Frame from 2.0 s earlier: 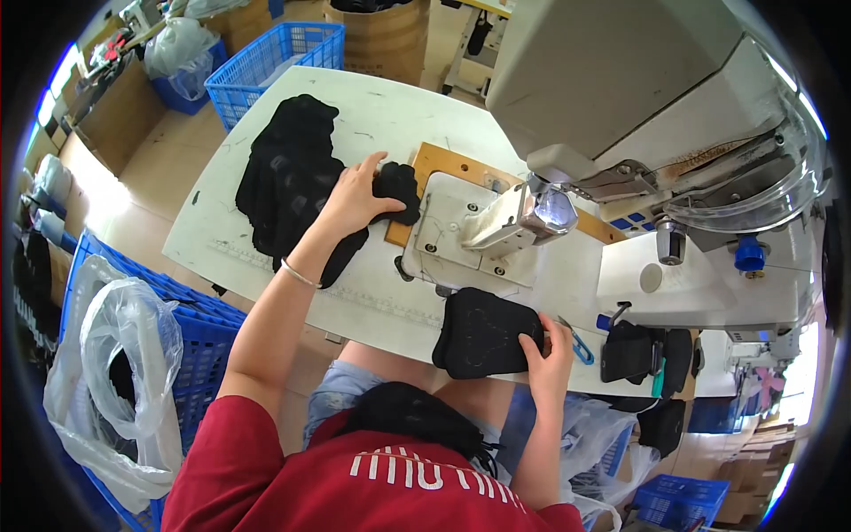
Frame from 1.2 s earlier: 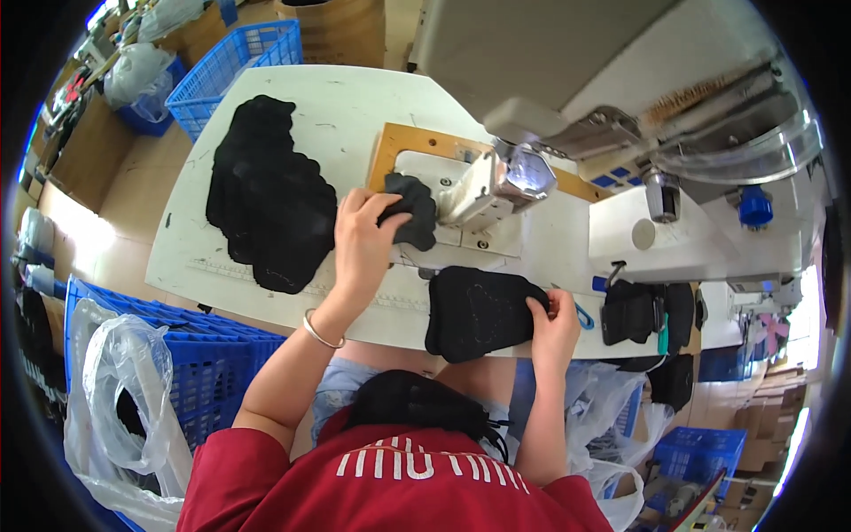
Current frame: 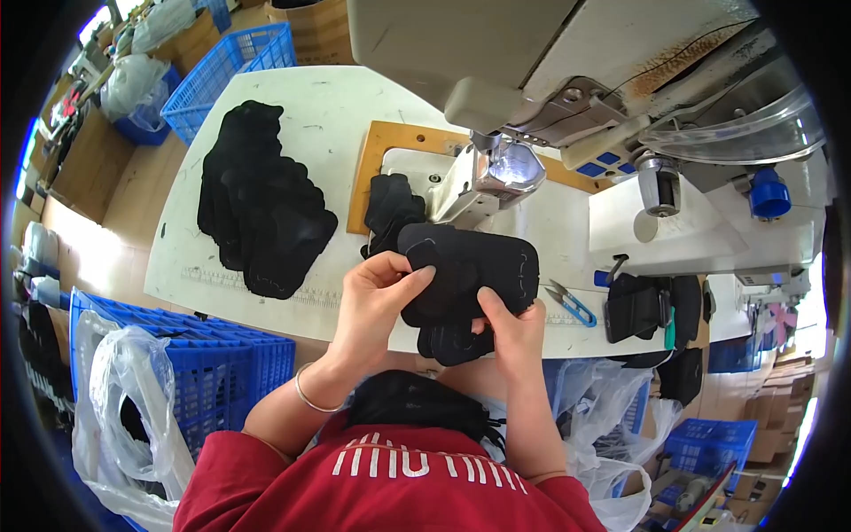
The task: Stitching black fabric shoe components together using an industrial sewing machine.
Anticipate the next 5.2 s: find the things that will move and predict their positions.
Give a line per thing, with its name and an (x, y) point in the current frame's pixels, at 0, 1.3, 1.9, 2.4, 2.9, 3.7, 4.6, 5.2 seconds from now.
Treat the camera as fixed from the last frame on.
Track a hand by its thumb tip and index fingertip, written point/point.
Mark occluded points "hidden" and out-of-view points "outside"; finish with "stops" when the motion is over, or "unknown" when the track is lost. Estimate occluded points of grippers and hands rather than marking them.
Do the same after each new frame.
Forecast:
black fabric shoe panel: (469, 273) (466, 275) (465, 272) (464, 272) (463, 264) (482, 192) (474, 185) (472, 185)
small black overlay patch: (445, 277) (437, 280) (437, 279) (436, 279) (435, 274) (474, 181) (461, 177) (459, 177)
left hand: (429, 272)/(425, 274) (423, 277)/(417, 277) (437, 275)/(445, 281) (444, 279)/(449, 276) (443, 273)/(446, 275) (472, 176)/(456, 175) (465, 160)/(457, 153) (467, 160)/(465, 154)
right hand: (490, 287)/(486, 277) (473, 290)/(477, 284) (476, 287)/(479, 270) (479, 288)/(481, 275) (476, 281)/(484, 263) (507, 237)/(524, 204) (518, 213)/(516, 188) (517, 213)/(515, 188)

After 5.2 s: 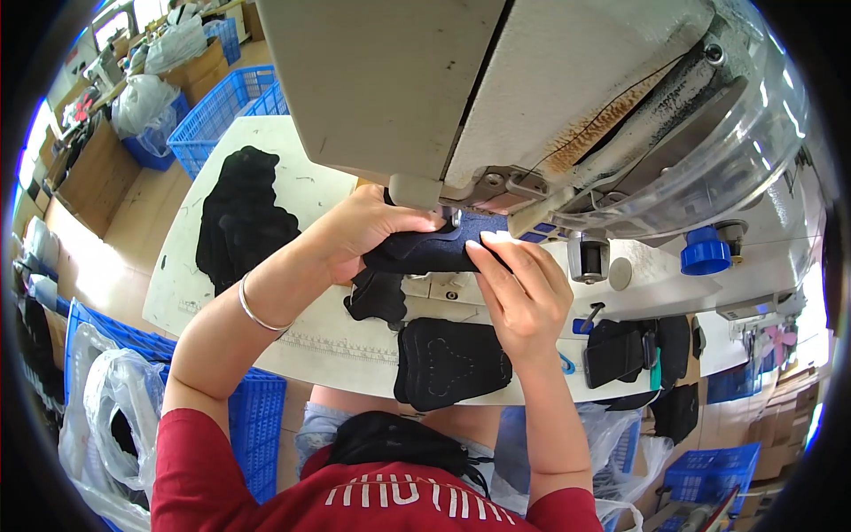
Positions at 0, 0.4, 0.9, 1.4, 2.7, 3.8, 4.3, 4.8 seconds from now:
left hand: (437, 223)/(437, 215) (438, 220)/(440, 215) (435, 216)/(443, 212) (436, 213)/(443, 209) (438, 242)/(439, 244) (434, 250)/(434, 255) (439, 248)/(443, 256) (446, 252)/(450, 276)
right hand: (485, 270)/(480, 248) (493, 263)/(486, 243) (509, 272)/(536, 245) (510, 263)/(526, 243) (469, 277)/(465, 300) (476, 274)/(466, 291) (482, 264)/(468, 274) (483, 253)/(470, 272)

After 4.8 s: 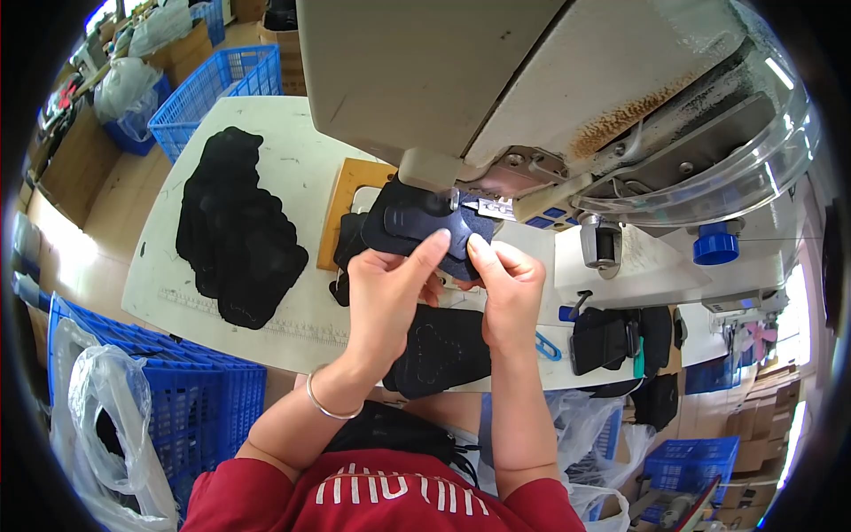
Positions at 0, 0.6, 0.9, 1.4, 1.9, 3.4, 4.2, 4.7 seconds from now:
black fabric shoe panel: (429, 226) (428, 217) (433, 216) (442, 218) (439, 219) (424, 206) (399, 202) (392, 205)
small black overlay patch: (432, 225) (428, 217) (431, 214) (436, 219) (438, 217) (441, 218) (399, 211) (401, 209)
left hand: (440, 236)/(443, 261) (440, 232)/(440, 254) (439, 220)/(432, 245) (437, 208)/(434, 218) (428, 197)/(427, 191) (434, 208)/(433, 205) (418, 209)/(420, 227) (426, 213)/(431, 222)
right hand: (477, 238)/(462, 257) (470, 235)/(455, 256) (460, 233)/(444, 255) (448, 231)/(427, 249) (404, 325)/(391, 325) (439, 362)/(427, 363) (464, 257)/(461, 220) (474, 253)/(470, 222)

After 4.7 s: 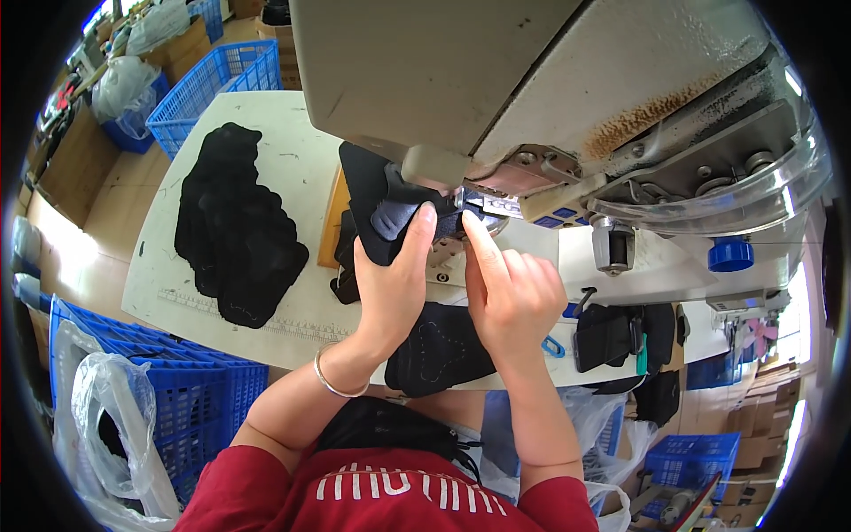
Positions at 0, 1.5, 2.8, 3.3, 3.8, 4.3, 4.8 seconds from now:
black fabric shoe panel: (395, 202) (398, 238) (403, 232) (399, 210) (395, 202) (398, 193) (398, 190)
small black overlay patch: (404, 206) (426, 233) (433, 229) (429, 213) (427, 208) (425, 196) (426, 194)
left hand: (430, 210)/(435, 220) (434, 251)/(429, 238) (440, 249)/(438, 249) (443, 232)/(443, 246) (446, 217)/(447, 220) (443, 212)/(443, 216) (442, 215)/(436, 223)
right hand: (479, 250)/(475, 219) (500, 259)/(494, 235) (470, 261)/(460, 276) (464, 244)/(453, 254) (461, 238)/(450, 249) (463, 228)/(449, 244) (460, 229)/(445, 252)

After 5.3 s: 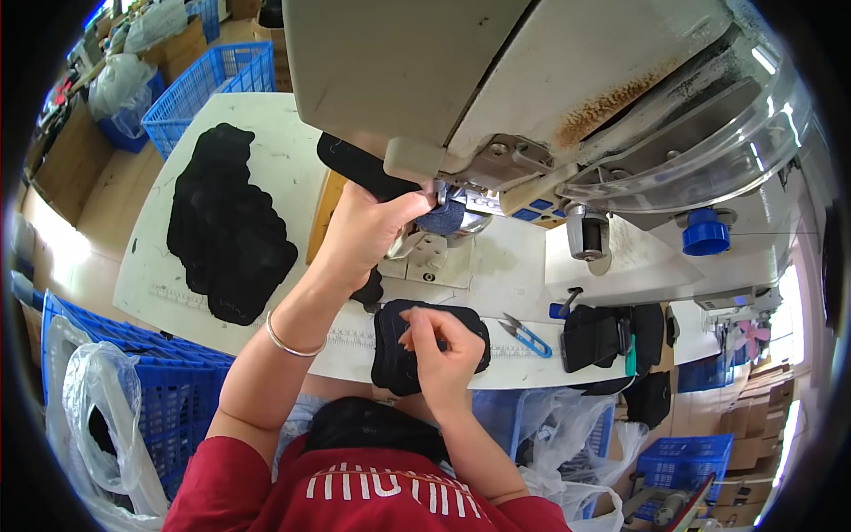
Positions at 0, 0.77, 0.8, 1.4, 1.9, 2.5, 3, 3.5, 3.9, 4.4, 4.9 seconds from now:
black fabric shoe panel: (390, 180) (383, 177) (383, 177) (387, 189) (378, 219) (385, 232) (396, 241) (404, 245) (432, 249) (429, 243) (434, 239)
small black overlay patch: hidden hidden hidden (407, 185) (396, 200) (395, 201) (395, 214) (396, 221) (407, 231) (410, 226) (416, 220)
left hand: (427, 197)/(427, 186) (423, 194)/(431, 192) (421, 194)/(429, 193) (338, 160)/(357, 161) (374, 194)/(379, 195) (373, 212)/(378, 215) (384, 229)/(392, 221) (404, 237)/(412, 230) (430, 253)/(432, 242) (438, 245)/(441, 233) (436, 229)/(442, 230)
right hand: (416, 313)/(408, 314) (457, 346)/(453, 345) (457, 346)/(453, 345) (460, 346)/(453, 345) (438, 259)/(439, 219) (457, 254)/(445, 211) (436, 272)/(440, 239) (461, 271)/(459, 243) (514, 229)/(498, 230) (485, 230)/(483, 218) (515, 234)/(542, 210)

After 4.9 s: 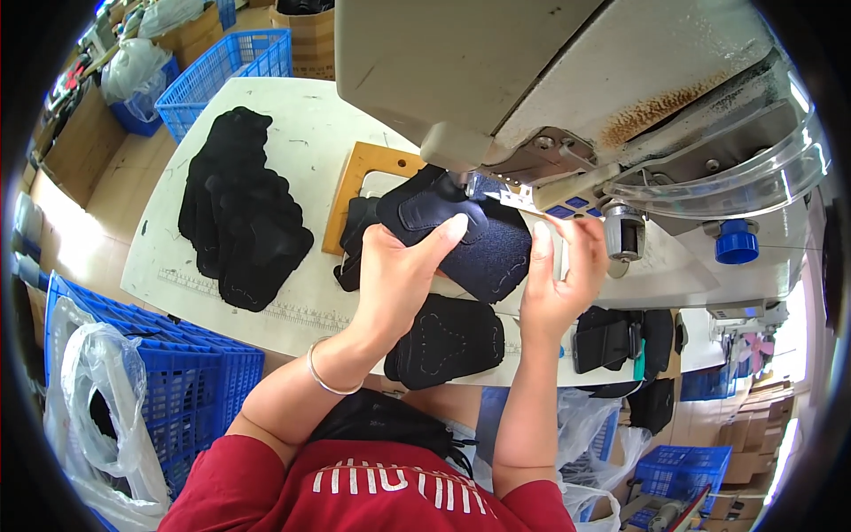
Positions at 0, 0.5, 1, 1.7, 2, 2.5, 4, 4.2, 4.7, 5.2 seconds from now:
black fabric shoe panel: (457, 231) (457, 224) (451, 214) (451, 207) (451, 209) (449, 209) (456, 202) (457, 202) (421, 215) (397, 321)
small black overlay patch: (440, 211) (441, 194) (448, 189) (431, 180) (426, 193) (431, 185) (434, 179) (435, 179) (420, 211) (399, 308)
left hand: (461, 222)/(466, 223) (450, 199)/(450, 203) (449, 176)/(447, 179) (440, 186)/(443, 178) (443, 194)/(444, 194) (429, 190)/(429, 195) (429, 192)/(436, 206) (432, 189)/(438, 204) (394, 224)/(390, 214) (384, 300)/(390, 299)
right hand: (538, 232)/(566, 209) (496, 262)/(502, 242) (480, 257)/(479, 242) (483, 251)/(485, 231) (491, 246)/(496, 224) (544, 224)/(535, 213) (510, 213)/(504, 194) (513, 213)/(505, 192) (486, 270)/(508, 242) (457, 282)/(429, 291)

